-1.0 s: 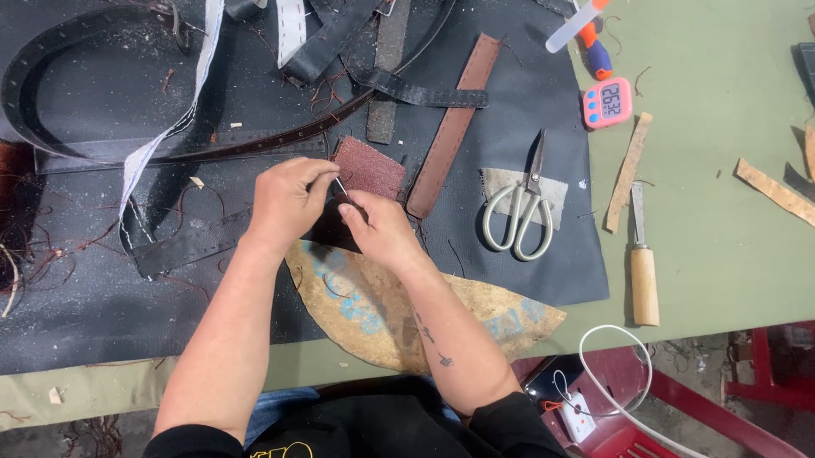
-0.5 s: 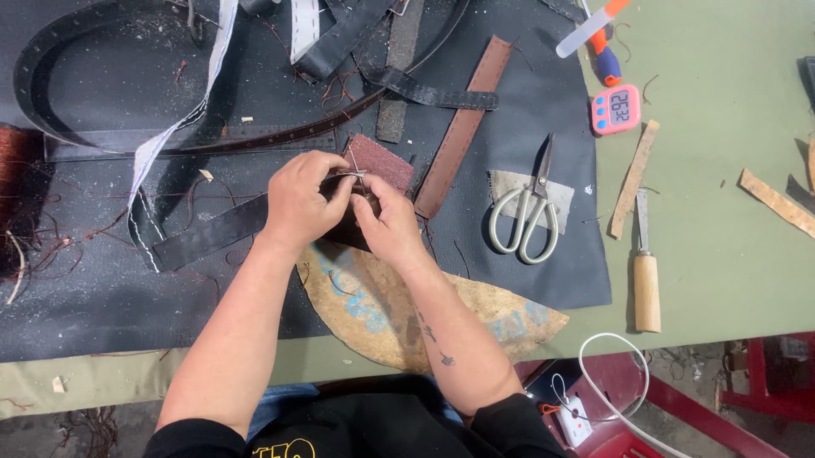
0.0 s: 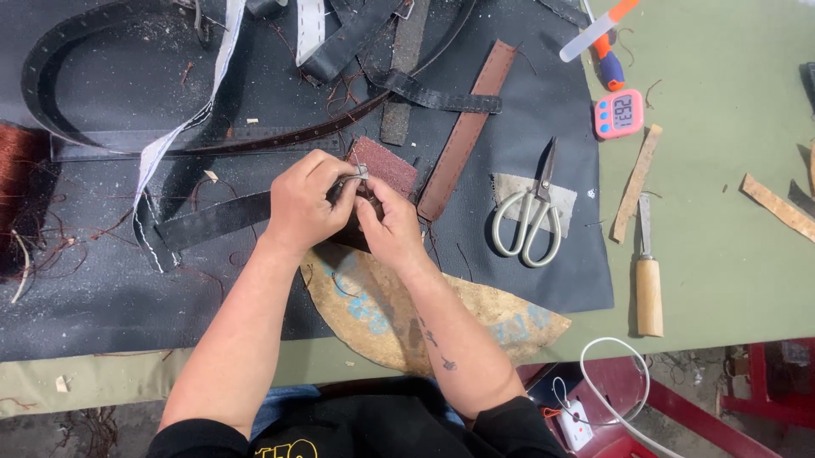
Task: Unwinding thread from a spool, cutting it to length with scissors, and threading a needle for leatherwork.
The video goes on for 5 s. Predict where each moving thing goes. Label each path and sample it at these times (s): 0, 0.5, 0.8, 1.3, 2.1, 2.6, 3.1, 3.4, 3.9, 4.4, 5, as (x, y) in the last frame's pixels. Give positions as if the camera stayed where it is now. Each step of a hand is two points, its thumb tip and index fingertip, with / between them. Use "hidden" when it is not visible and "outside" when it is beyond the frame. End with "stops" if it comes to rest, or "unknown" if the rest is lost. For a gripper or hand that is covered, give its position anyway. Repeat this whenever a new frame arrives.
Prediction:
black leather strap with white backing: (214, 220) (214, 221) (213, 226) (206, 231) (208, 237) (213, 227) (207, 239) (204, 240) (195, 239) (197, 238) (194, 227)
left hand: (353, 175)/(353, 173) (346, 165)/(348, 168) (337, 157)/(340, 164) (332, 158)/(338, 162) (346, 172)/(346, 171) (341, 171)/(343, 171) (336, 172)/(341, 168) (333, 173)/(338, 170) (332, 175)/(339, 173) (335, 175)/(340, 175) (306, 152)/(314, 159)
right hand: (362, 199)/(355, 177) (354, 202)/(351, 173) (349, 205)/(351, 173) (352, 201)/(350, 170) (359, 201)/(358, 164) (357, 199)/(355, 158) (356, 205)/(352, 164) (359, 212)/(353, 172) (362, 213)/(350, 185) (365, 218)/(349, 185) (364, 221)/(369, 163)

